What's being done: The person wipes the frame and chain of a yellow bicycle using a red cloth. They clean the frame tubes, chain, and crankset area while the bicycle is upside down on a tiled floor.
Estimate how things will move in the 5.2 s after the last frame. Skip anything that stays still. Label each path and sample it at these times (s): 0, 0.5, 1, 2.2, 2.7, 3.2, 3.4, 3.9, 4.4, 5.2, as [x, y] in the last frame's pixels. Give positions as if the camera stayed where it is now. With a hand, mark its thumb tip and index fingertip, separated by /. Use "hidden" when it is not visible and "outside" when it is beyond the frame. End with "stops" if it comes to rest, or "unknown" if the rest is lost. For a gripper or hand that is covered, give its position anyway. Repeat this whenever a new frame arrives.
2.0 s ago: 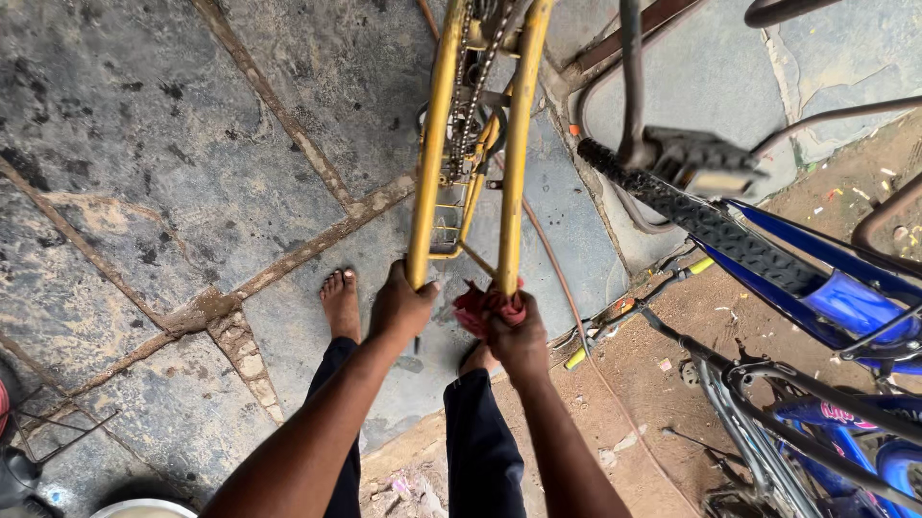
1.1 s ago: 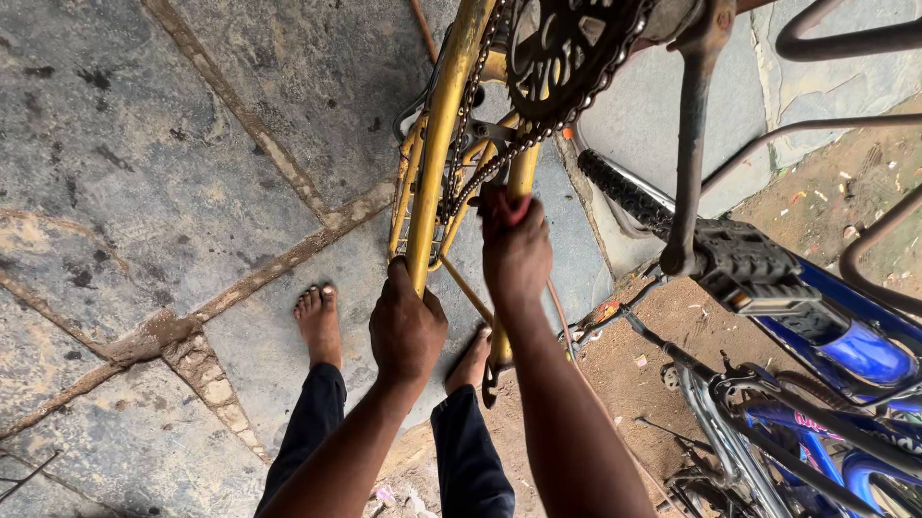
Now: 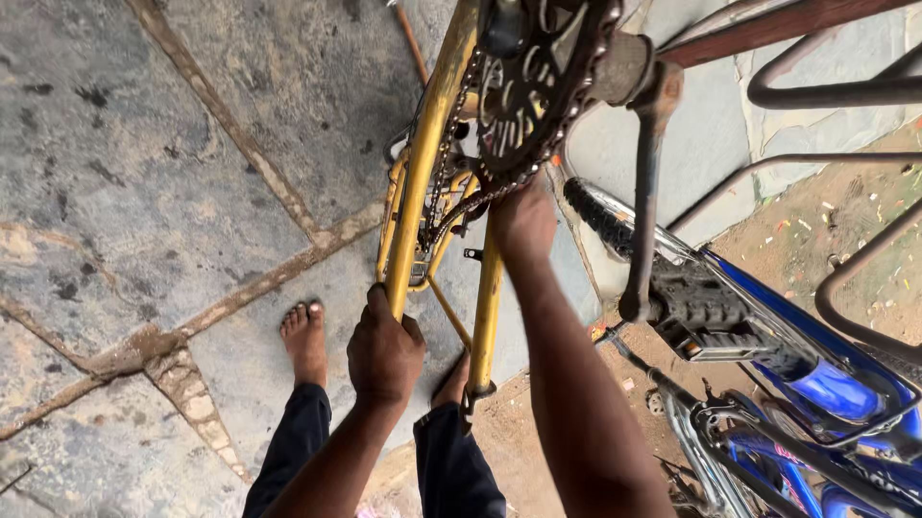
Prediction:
red cloth: hidden [493, 361] [397, 251] [386, 56] [316, 311] [462, 32] [477, 47] [401, 164] [371, 338] [371, 389]
yellow bicycle: [461, 151] [456, 166] [454, 182] [445, 174] [414, 170] [465, 154] [467, 160] [470, 150] [461, 177] [455, 178]
left hand: [400, 321]/[378, 295] [401, 314]/[381, 285] [353, 481]/[339, 432] [382, 389]/[357, 341] [298, 311]/[316, 271] outside/[462, 9] [475, 12]/[481, 34] [441, 196]/[400, 153] [410, 369]/[378, 350] [372, 376]/[378, 378]
right hand: [503, 187]/[523, 182] [470, 365]/[500, 339] [366, 301]/[406, 268] [396, 60]/[427, 17] [297, 361]/[332, 297] [475, 271]/[501, 260] [476, 273]/[496, 267] [474, 271]/[498, 263] [478, 275]/[501, 264] [473, 276]/[497, 273]

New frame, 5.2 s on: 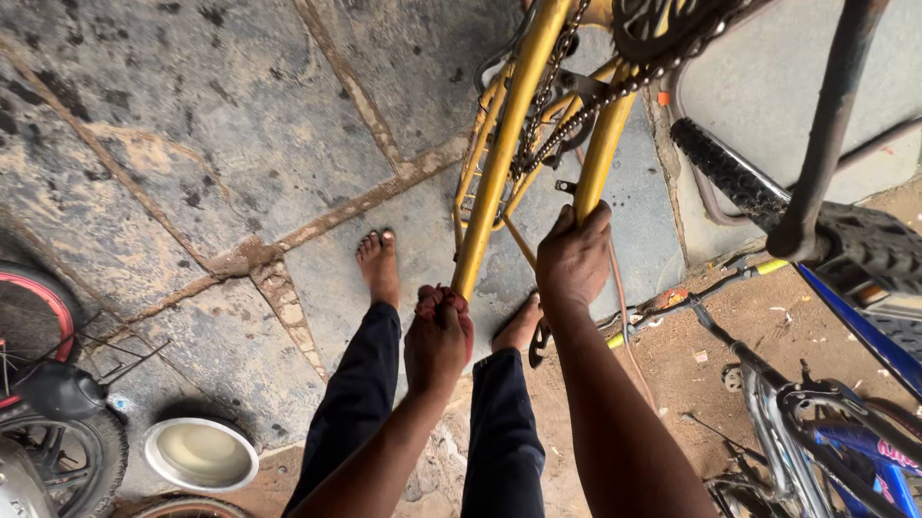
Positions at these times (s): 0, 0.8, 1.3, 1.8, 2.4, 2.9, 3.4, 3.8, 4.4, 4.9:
red cloth: [449, 311] [446, 298] [444, 288] [387, 277] [468, 310] [397, 441] [516, 410] [496, 332] [487, 331] [484, 329]
yellow bicycle: [562, 101] [567, 101] [567, 111] [559, 120] [557, 135] [563, 164] [564, 184] [562, 187] [568, 180] [577, 176]
left hand: [451, 298]/[456, 301] [437, 246]/[430, 255] [438, 310]/[442, 307] [413, 292]/[428, 291] [481, 348]/[471, 343] [416, 419]/[408, 412] [479, 337]/[458, 337] [507, 235]/[490, 226] [513, 239]/[493, 237] [518, 239]/[490, 236]
right hand: [566, 210]/[592, 209] [568, 208]/[594, 210] [566, 210]/[592, 216] [568, 209]/[593, 212] [570, 216]/[595, 216] [582, 265]/[624, 243] [526, 399]/[522, 382] [495, 341]/[499, 320] [485, 347]/[483, 341] [480, 362]/[476, 348]

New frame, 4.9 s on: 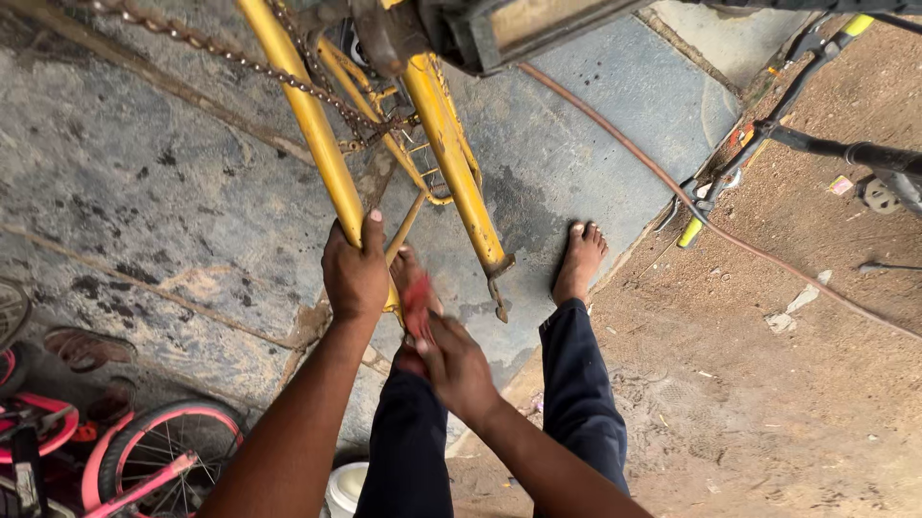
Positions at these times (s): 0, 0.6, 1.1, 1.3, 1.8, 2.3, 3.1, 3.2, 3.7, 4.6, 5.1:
red cloth: [416, 309] [432, 344] [434, 290] [473, 317] [468, 363] [419, 366] [456, 349] [441, 316] [529, 359] [478, 367] [508, 323]
yellow bicycle: [375, 108] [386, 112] [397, 120] [395, 118] [393, 114] [393, 121] [391, 117] [388, 115] [388, 115] [396, 112] [404, 112]
right hand: [423, 346]/[420, 332] [438, 360]/[434, 346] [429, 342]/[430, 316] [465, 360]/[456, 333] [468, 373]/[462, 340] [443, 404]/[428, 374] [428, 370]/[449, 344] [418, 355]/[434, 334] [527, 353]/[531, 349] [507, 386]/[486, 360] [520, 334]/[530, 294]

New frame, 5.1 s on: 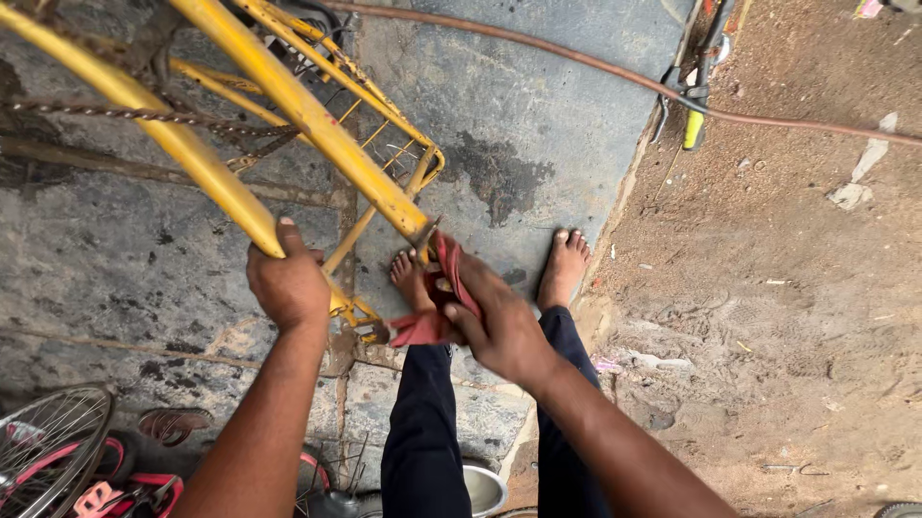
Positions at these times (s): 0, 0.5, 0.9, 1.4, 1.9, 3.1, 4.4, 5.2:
red cloth: [439, 299] [424, 281] [322, 360] [430, 284] [468, 279] [521, 306] [405, 294] [392, 301]
yellow bicycle: [252, 115] [241, 100] [235, 110] [238, 104] [237, 112] [227, 106] [235, 149] [207, 96]
left hand: [286, 221]/[285, 232] [284, 217]/[283, 230] [284, 222]/[282, 235] [283, 225]/[280, 237] [278, 220]/[273, 231] [273, 210]/[268, 223] [403, 299]/[408, 276] [405, 307]/[386, 286]
right hand: [458, 307]/[456, 261] [444, 296]/[454, 252] [381, 381]/[358, 345] [420, 297]/[431, 254] [491, 280]/[483, 269] [515, 311]/[521, 273] [298, 178]/[306, 113] [297, 159]/[299, 103]

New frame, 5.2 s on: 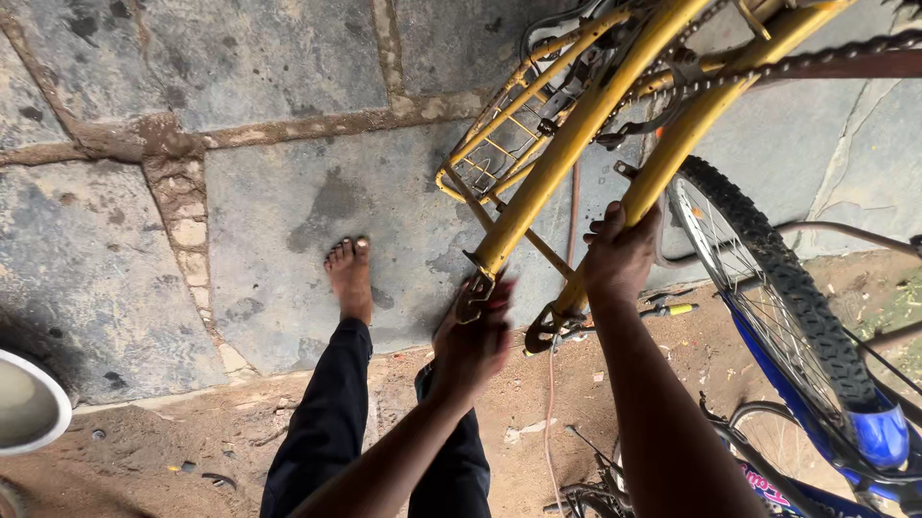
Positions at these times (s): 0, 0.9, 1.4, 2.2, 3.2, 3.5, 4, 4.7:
red cloth: [497, 305] [552, 295] [516, 289] [533, 285] [422, 300] [462, 289] [466, 302] [450, 277]
yellow bicycle: [641, 108] [633, 95] [637, 98] [639, 84] [631, 86] [635, 82] [633, 89] [629, 81]
left hand: [504, 321]/[513, 296] [566, 316]/[565, 305] [505, 268]/[514, 296] [517, 298]/[515, 290] [422, 303]/[442, 305] [458, 295]/[465, 301] [454, 294]/[461, 284] [472, 298]/[467, 296]

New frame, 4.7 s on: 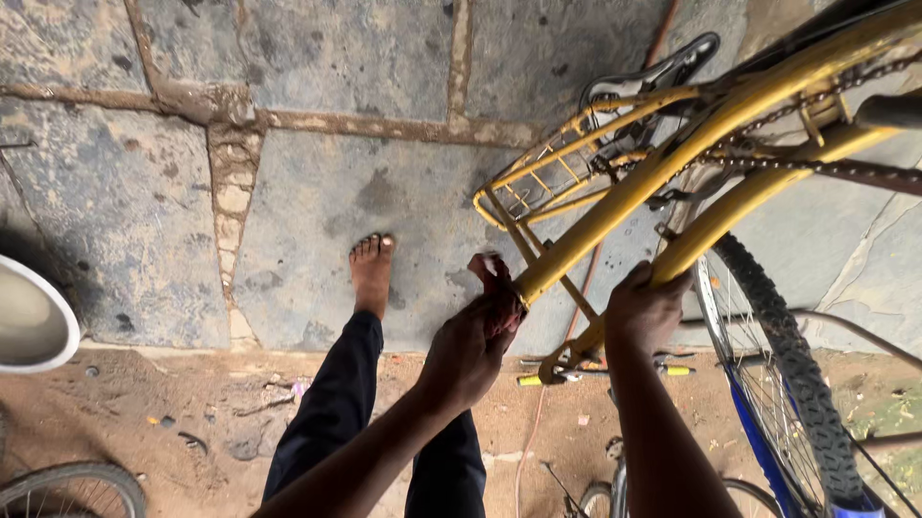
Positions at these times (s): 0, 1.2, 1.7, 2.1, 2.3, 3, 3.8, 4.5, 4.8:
red cloth: [497, 295] [503, 358] [502, 324] [492, 287] [470, 315] [635, 428] [509, 315] [613, 430] [467, 317]
left hand: [513, 319]/[508, 315] [476, 351]/[486, 349] [518, 316]/[520, 318] [473, 306]/[476, 291] [483, 338]/[479, 321] [594, 453]/[581, 435] [496, 353]/[500, 330] [588, 444]/[612, 426] [454, 333]/[462, 302]

